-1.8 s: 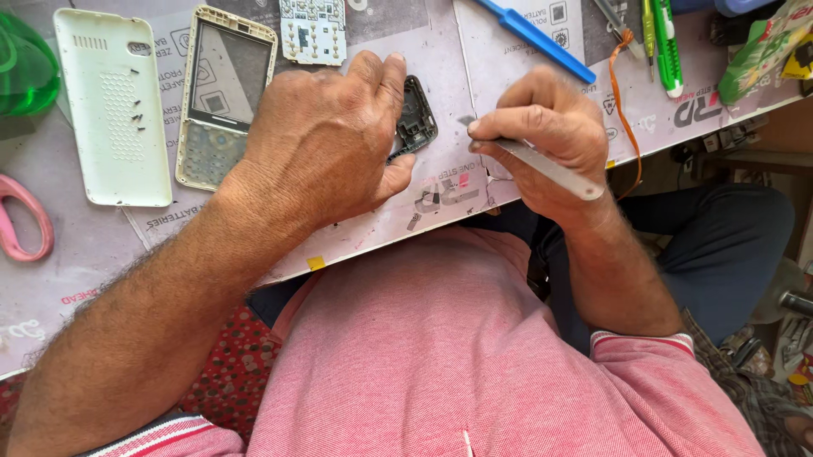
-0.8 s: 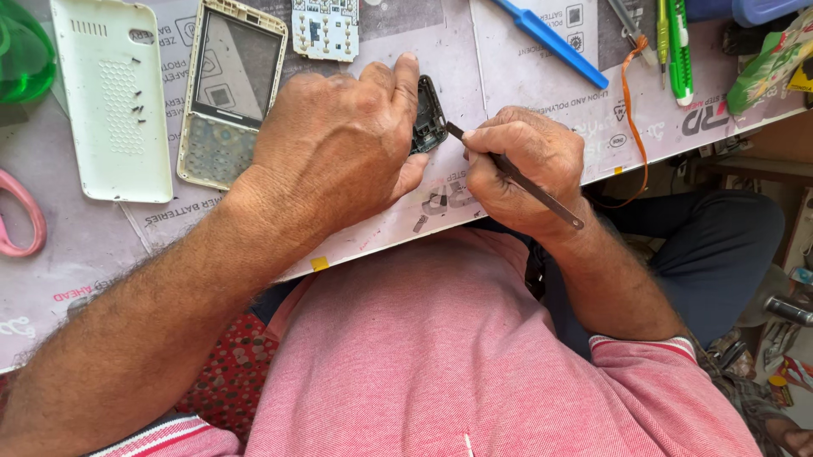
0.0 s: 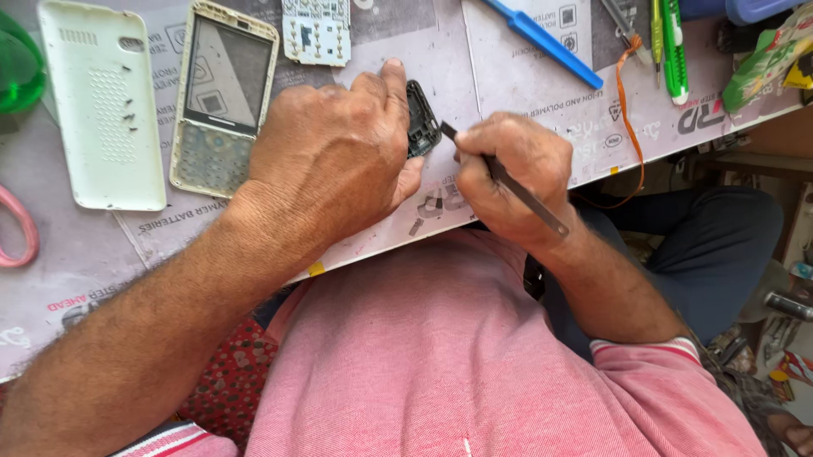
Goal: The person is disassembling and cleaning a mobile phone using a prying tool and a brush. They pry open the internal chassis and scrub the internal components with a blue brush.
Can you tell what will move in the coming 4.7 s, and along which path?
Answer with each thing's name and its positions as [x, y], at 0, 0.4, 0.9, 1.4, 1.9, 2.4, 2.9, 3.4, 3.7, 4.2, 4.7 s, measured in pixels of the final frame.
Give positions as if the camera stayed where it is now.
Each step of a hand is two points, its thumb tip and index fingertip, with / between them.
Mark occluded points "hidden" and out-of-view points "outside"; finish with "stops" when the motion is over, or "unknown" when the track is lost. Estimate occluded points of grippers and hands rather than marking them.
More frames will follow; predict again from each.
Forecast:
flat metal prying tool: [504, 178] [502, 187] [505, 183] [505, 181] [509, 172] [513, 177] [509, 161] [510, 151] [506, 156] [491, 173] [494, 152]
right hand: [472, 142]/[470, 137] [467, 146]/[465, 141] [474, 146]/[471, 141] [472, 144]/[471, 142] [475, 143]/[473, 139] [479, 142]/[478, 140] [468, 133]/[466, 127] [465, 124]/[473, 115] [461, 127]/[467, 122] [449, 127]/[452, 122] [454, 126]/[457, 118]

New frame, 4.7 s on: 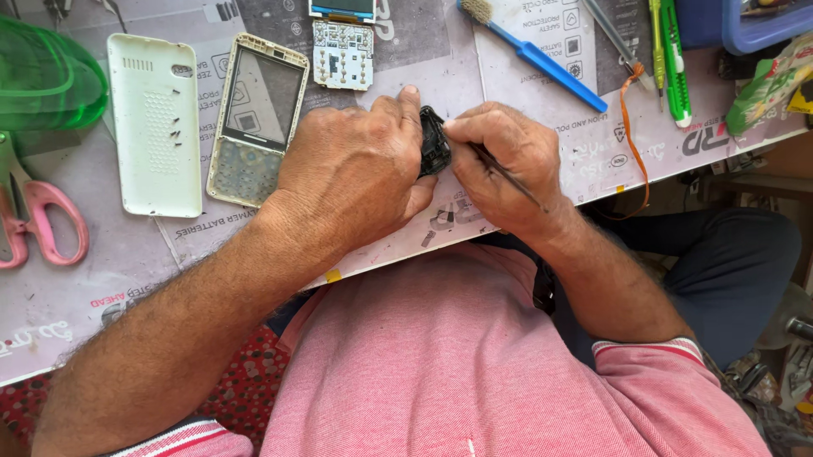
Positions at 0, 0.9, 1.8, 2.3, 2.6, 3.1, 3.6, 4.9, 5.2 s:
black phone chassis: [428, 146] [428, 148] [428, 147] [425, 150] [418, 162] [419, 156] [412, 161] [407, 156] [406, 156]
flat metal prying tool: [495, 166] [504, 178] [508, 159] [525, 153] [564, 166] [569, 172] [528, 210] [498, 207] [494, 215]
left hand: [429, 184]/[403, 90] [428, 183]/[403, 89] [430, 189]/[405, 90] [441, 189]/[400, 120] [417, 123]/[428, 104] [411, 115]/[417, 107] [415, 126]/[415, 103] [430, 132]/[402, 112] [424, 133]/[400, 112]
right hand: [458, 143]/[460, 135] [469, 149]/[470, 145] [462, 131]/[466, 127] [474, 121]/[485, 114] [508, 135]/[526, 129] [515, 139]/[532, 135] [470, 187]/[479, 180] [452, 184]/[461, 187] [453, 183]/[460, 185]

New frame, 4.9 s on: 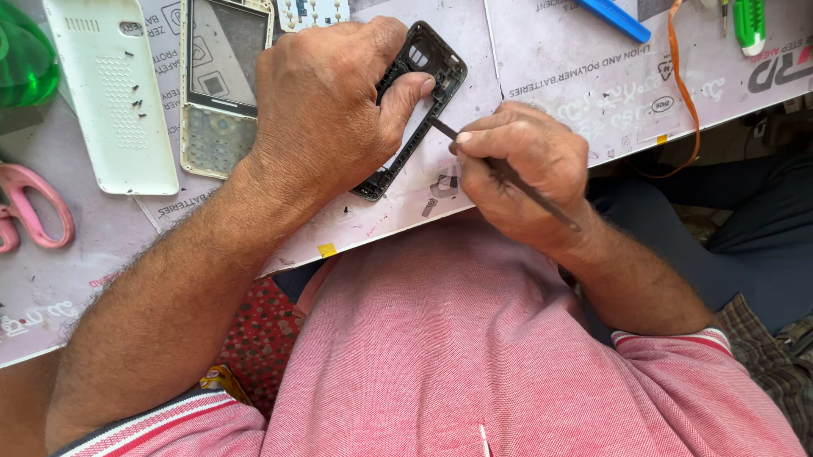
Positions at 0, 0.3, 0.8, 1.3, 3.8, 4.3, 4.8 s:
flat metal prying tool: [506, 174] [503, 182] [497, 191] [478, 211] [608, 64] stops
blue toothbrush: [602, 9] [602, 9] [602, 9] [602, 9] [479, 173] [502, 122] [467, 174]
right hand: [460, 144]/[467, 148] [461, 143]/[467, 146] [446, 161]/[452, 166] [430, 185]/[430, 197] [473, 176]/[448, 167] [486, 175]/[469, 169] [500, 166]/[477, 157]

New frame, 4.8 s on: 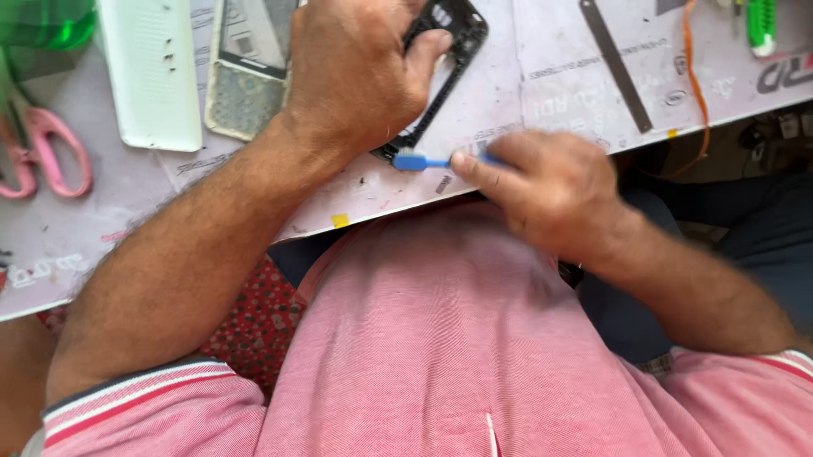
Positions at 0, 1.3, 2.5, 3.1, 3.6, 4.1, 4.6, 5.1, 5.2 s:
black phone chassis: [429, 79] [436, 64] [420, 100] [427, 95] [426, 108] stops
flat metal prying tool: [616, 65] [616, 65] [565, 41] [556, 108] [529, 119] [520, 111] [522, 120] [526, 125] [529, 118]
blue toothbrush: [480, 161] outside hidden hidden hidden outside stops
left hand: [443, 40]/[430, 11] [445, 22]/outside [443, 18]/[432, 5] [445, 13]/[422, 15] [447, 22]/[418, 29] stops
right hand: [515, 150]/[492, 140] outside [515, 80]/[514, 48] [495, 94]/[513, 79] [482, 100]/[498, 90] [476, 103]/[491, 92] [478, 100]/[490, 97] [479, 106]/[493, 102] [482, 114]/[496, 110]

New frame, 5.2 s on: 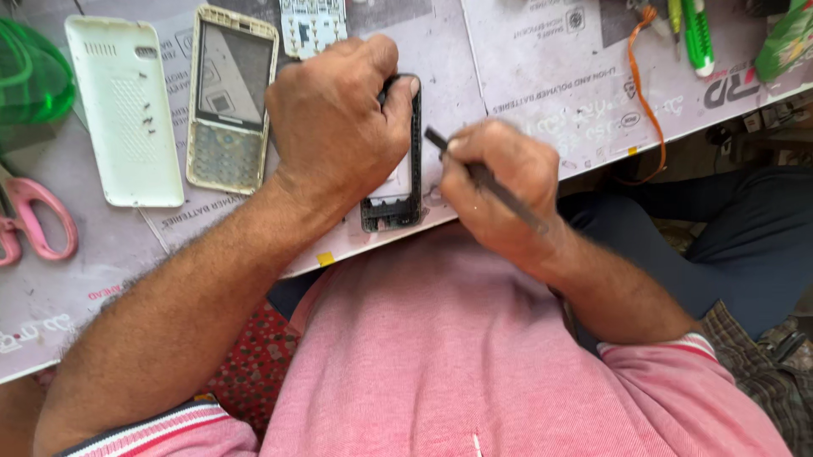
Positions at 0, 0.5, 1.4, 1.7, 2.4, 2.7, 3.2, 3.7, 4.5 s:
flat metal prying tool: [489, 182] [488, 190] [564, 53] stops
blue toothbrush: outside outside outside [575, 33] [507, 155] [527, 102] [514, 133] [541, 66] [548, 97]
left hand: [413, 80]/[385, 84] [411, 78]/[384, 84] [399, 70]/[394, 72] [405, 68]/[397, 72] [416, 67]/[400, 72] [418, 63]/[404, 70] [418, 67]/[408, 72] [415, 70]/[400, 74] [417, 64]/[404, 68]
right hand: [451, 160]/[463, 159] [449, 160]/[462, 161] [617, 5]/outside outside [507, 121]/[488, 117] [505, 115]/[498, 119] [529, 89]/[506, 97] [526, 75]/[518, 71] [533, 86]/[515, 84]

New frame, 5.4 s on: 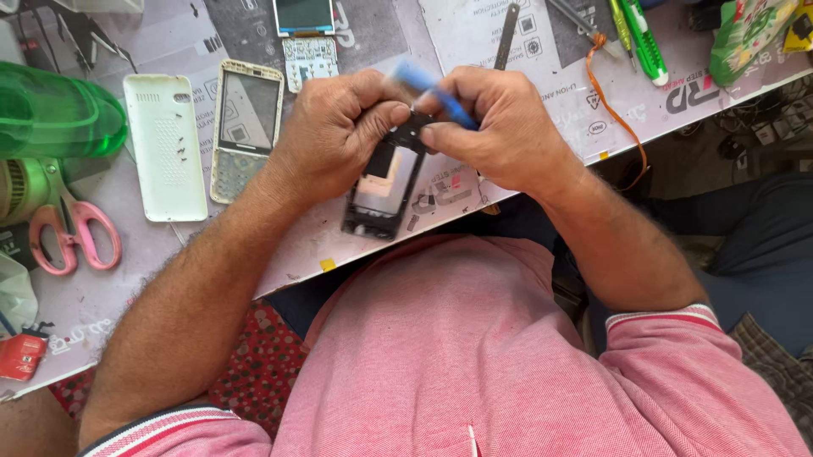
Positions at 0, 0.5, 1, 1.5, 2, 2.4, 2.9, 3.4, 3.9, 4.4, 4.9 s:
black phone chassis: [386, 171] [378, 104] [358, 97] [358, 93] [372, 110] [374, 122] [376, 135] [386, 137] [383, 130] [386, 130] [374, 130]
blue toothbrush: [447, 104] [510, 81] [479, 143] [489, 119] [454, 107] [447, 91] [438, 76] [520, 104] [476, 146] [465, 154] [553, 51]
left hand: [403, 109]/[401, 108] [421, 173]/[394, 46] [389, 127]/[396, 77] [386, 130]/[398, 81] [396, 143]/[409, 99] [392, 153]/[408, 109] [388, 168]/[412, 132] [385, 148]/[373, 118] [389, 182]/[350, 107] [379, 178]/[359, 106] [372, 171]/[355, 100]
right hand: [433, 137]/[429, 113] [461, 115]/[468, 103] [488, 162]/[483, 124] [496, 129]/[483, 108] [472, 134]/[455, 104] [459, 118]/[443, 83] [453, 99]/[433, 63] [520, 124]/[508, 97] [498, 145]/[473, 122] [489, 151]/[460, 133] [531, 74]/[548, 50]

